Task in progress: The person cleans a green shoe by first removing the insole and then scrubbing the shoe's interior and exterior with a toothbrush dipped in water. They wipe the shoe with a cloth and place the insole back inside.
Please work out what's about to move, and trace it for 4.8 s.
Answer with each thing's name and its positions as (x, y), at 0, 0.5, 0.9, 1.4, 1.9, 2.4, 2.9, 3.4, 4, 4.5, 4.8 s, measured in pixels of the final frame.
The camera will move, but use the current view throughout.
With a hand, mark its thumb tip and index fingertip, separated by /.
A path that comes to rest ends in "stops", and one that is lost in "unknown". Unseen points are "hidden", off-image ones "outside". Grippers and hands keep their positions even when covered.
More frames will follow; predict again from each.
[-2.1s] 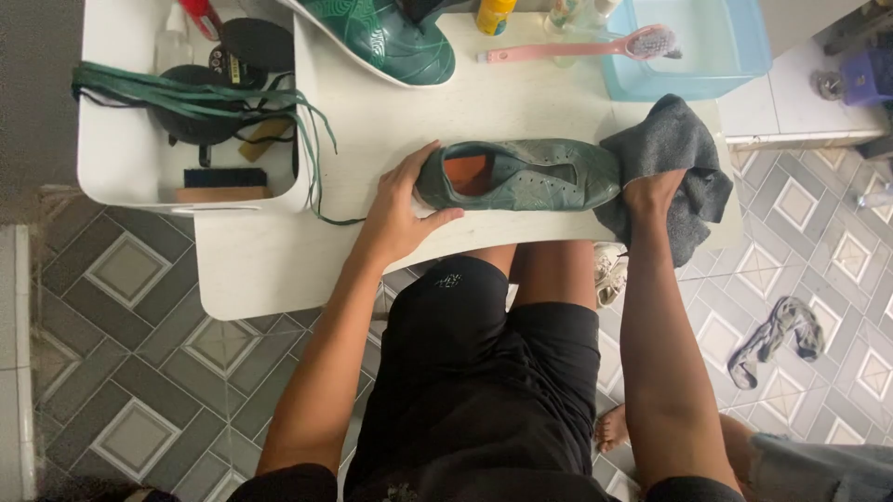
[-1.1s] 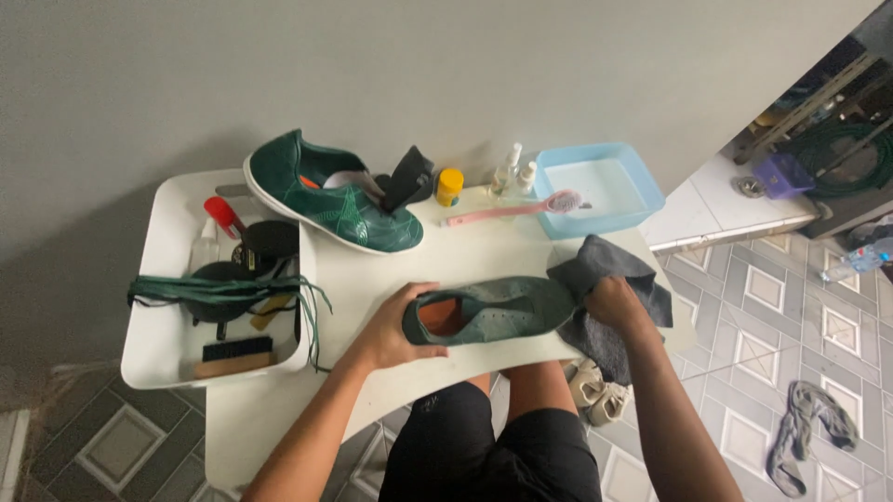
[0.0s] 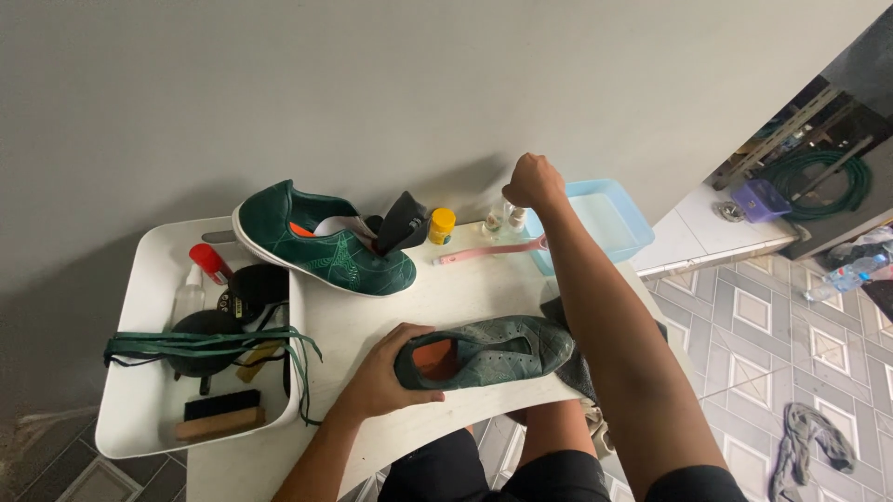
white toothbrush: hidden hidden hidden hidden hidden (616, 232) (641, 272) (661, 258) (670, 245) (620, 257) (620, 256)
tall clear spray bottle: (497, 213) (513, 201) (517, 194) stops
right hand: (521, 190)/(525, 188) (516, 183)/(535, 166) (526, 220)/(528, 202) (514, 253)/(514, 232) (508, 234)/(510, 237) (623, 227)/(643, 228) (652, 301)/(644, 290) (661, 282)/(662, 266) (670, 278)/(677, 258) (636, 289)/(631, 270) (700, 284)/(707, 262)

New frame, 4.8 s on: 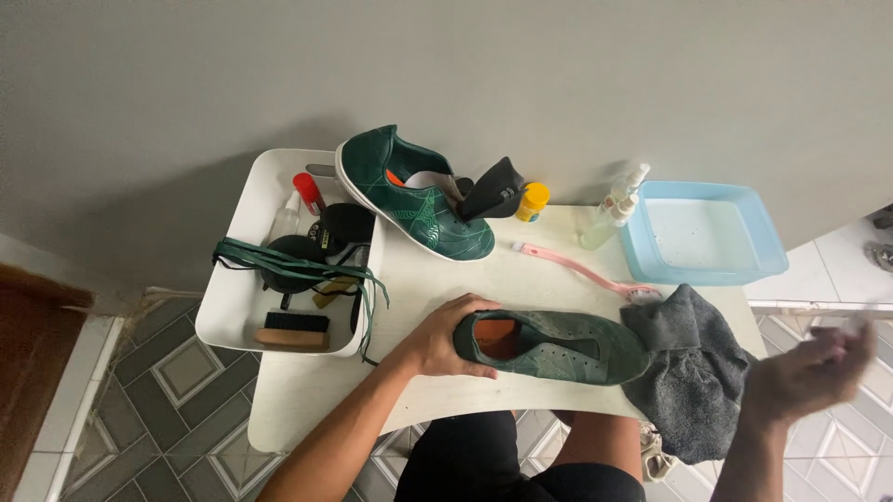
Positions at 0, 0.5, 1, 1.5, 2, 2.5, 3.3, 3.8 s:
dusty gray-green shoe: (551, 346) (551, 346) (551, 345) (550, 345) (542, 345) (526, 343) (540, 344) (538, 348)
gray cloth: (687, 371) (687, 371) (687, 371) (687, 371) (687, 371) (687, 371) (686, 363) (696, 355)
white toothbrush: (738, 283) (739, 281) (811, 294) (808, 273) (758, 290) (749, 293) stops
right hand: (843, 342)/(863, 318) (753, 324)/(760, 299) (789, 338)/(805, 314) (800, 325)/(812, 302) (757, 325)/(766, 305) (733, 328)/(761, 306) (668, 346)/(696, 323) (558, 291)/(560, 256)

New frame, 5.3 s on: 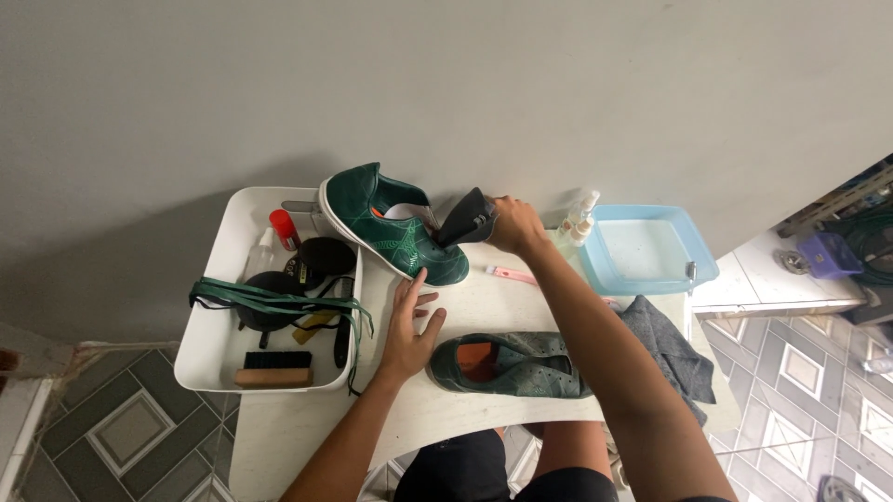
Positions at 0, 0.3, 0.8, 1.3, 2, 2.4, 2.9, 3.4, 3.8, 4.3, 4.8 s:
small dark bottle with white cap: hidden hidden hidden hidden hidden hidden hidden hidden hidden (494, 205) (511, 240)
left hand: (441, 309)/(425, 268) (443, 311)/(425, 269) (443, 311)/(426, 269) (444, 310)/(425, 267) (438, 310)/(421, 269) (401, 299)/(381, 281) (375, 253)/(379, 233) (373, 256)/(379, 236) (376, 250)/(385, 230) (431, 282)/(400, 256) (429, 254)/(404, 239)
right hand: (486, 228)/(485, 221) (499, 228)/(498, 209) (519, 239)/(520, 216) (474, 232)/(477, 225) (433, 214)/(436, 207) (436, 216)/(440, 209) (440, 212)/(444, 205) (439, 217)/(443, 211) (433, 214)/(437, 207) (485, 198)/(489, 189) (511, 239)/(516, 222)

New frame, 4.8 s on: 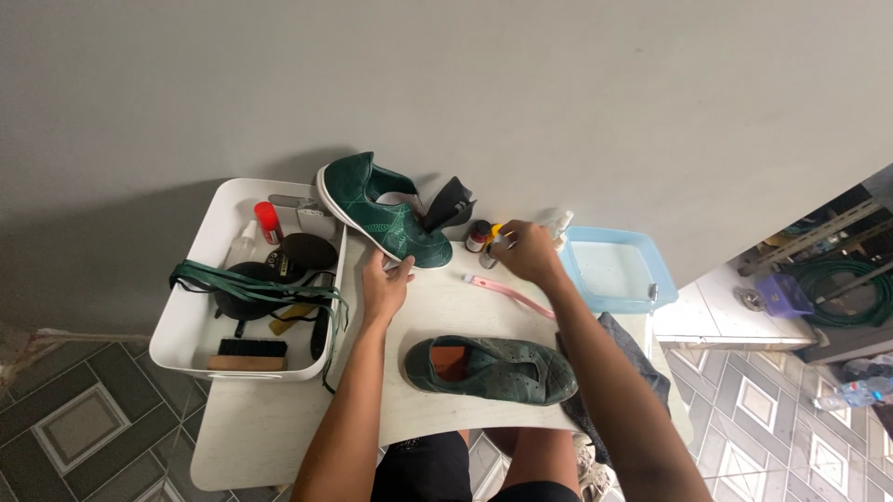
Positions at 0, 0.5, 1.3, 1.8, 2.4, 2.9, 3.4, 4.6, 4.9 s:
small dark bottle with white cap: (491, 252) (471, 249) stops
white plastic bin: (251, 279) (251, 279) (262, 286) (271, 286) stops
green shoelaces: (257, 287) (257, 287) (257, 287) (257, 287) (257, 287) (281, 289) (280, 288) (296, 216) (294, 213)
black shoelaces: hidden hidden hidden hidden hidden (188, 274) (244, 283) (235, 216) (209, 228)
left hand: (413, 258)/(390, 243) (425, 307)/(396, 278) (212, 365)/(186, 345) (314, 457)/(268, 428) (411, 398)/(410, 381) (220, 297)/(237, 302) (198, 291)/(215, 299) (245, 224)/(250, 214) (265, 265)/(260, 252)
right hand: (492, 250)/(497, 236) (470, 245)/(473, 229) (380, 250)/(391, 190) (422, 377)/(426, 332) (498, 488)/(482, 469) (494, 497)/(476, 477) (485, 494)/(470, 476) (480, 490)/(467, 468) (473, 490)/(459, 467)

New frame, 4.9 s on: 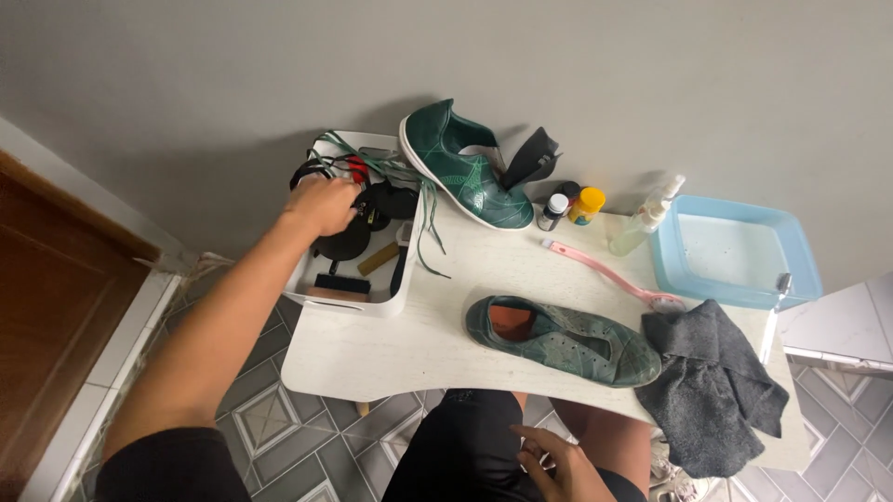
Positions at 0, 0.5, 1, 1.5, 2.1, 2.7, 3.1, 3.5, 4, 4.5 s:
black shoelaces: (310, 173) (311, 173) (312, 169) (308, 172) (482, 285) (449, 209) (527, 315) (538, 384) (426, 349) (389, 320)
left hand: (352, 210)/(350, 199) (356, 204)/(359, 213) (361, 201)/(367, 184) (368, 192)/(354, 200) (478, 288)/(488, 294) (333, 118)/(357, 114) (385, 283)/(410, 259) (551, 436)/(552, 428) (398, 340)/(417, 365) (412, 351)/(400, 297)
right hand: (520, 452)/(509, 428) (525, 460)/(516, 435) (517, 456)/(506, 433) (520, 461)/(512, 438) (455, 349)/(489, 282) (583, 324)/(556, 327) (698, 381)/(676, 408) (561, 372)/(545, 397) (476, 385)/(469, 346) (428, 330)/(401, 319)

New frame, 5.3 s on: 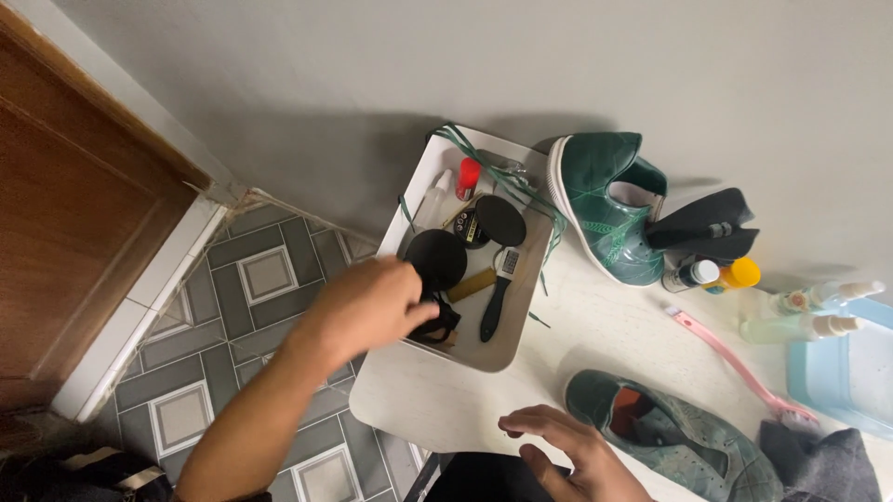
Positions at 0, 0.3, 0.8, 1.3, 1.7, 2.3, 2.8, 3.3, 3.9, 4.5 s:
dusty gray-green shoe: (670, 435) (670, 435) (670, 435) (689, 453) (656, 454) (653, 444) (642, 440) (634, 430) (633, 434) (626, 433)
gray cloth: (820, 466) (820, 466) (820, 466) (820, 466) (820, 466) outside outside outside stops
pink brush: (737, 365) (737, 365) (737, 365) (737, 365) (737, 365) (737, 365) (737, 365) (729, 353) outside outside
green shoelaces: (502, 173) (502, 173) (559, 241) (548, 215) stops
left hand: (437, 312)/(385, 321) (403, 203)/(413, 178) (568, 220)/(560, 223) (610, 468)/(638, 386) (584, 470)/(599, 400) (642, 467)/(618, 453) (666, 468)/(591, 451) (666, 480)/(617, 425) (667, 470)/(626, 423) (661, 466)/(619, 426)
right hand: (519, 449)/(499, 429) (558, 475)/(536, 447) outside outside outside outside outside (749, 381)/(739, 360) outside outside

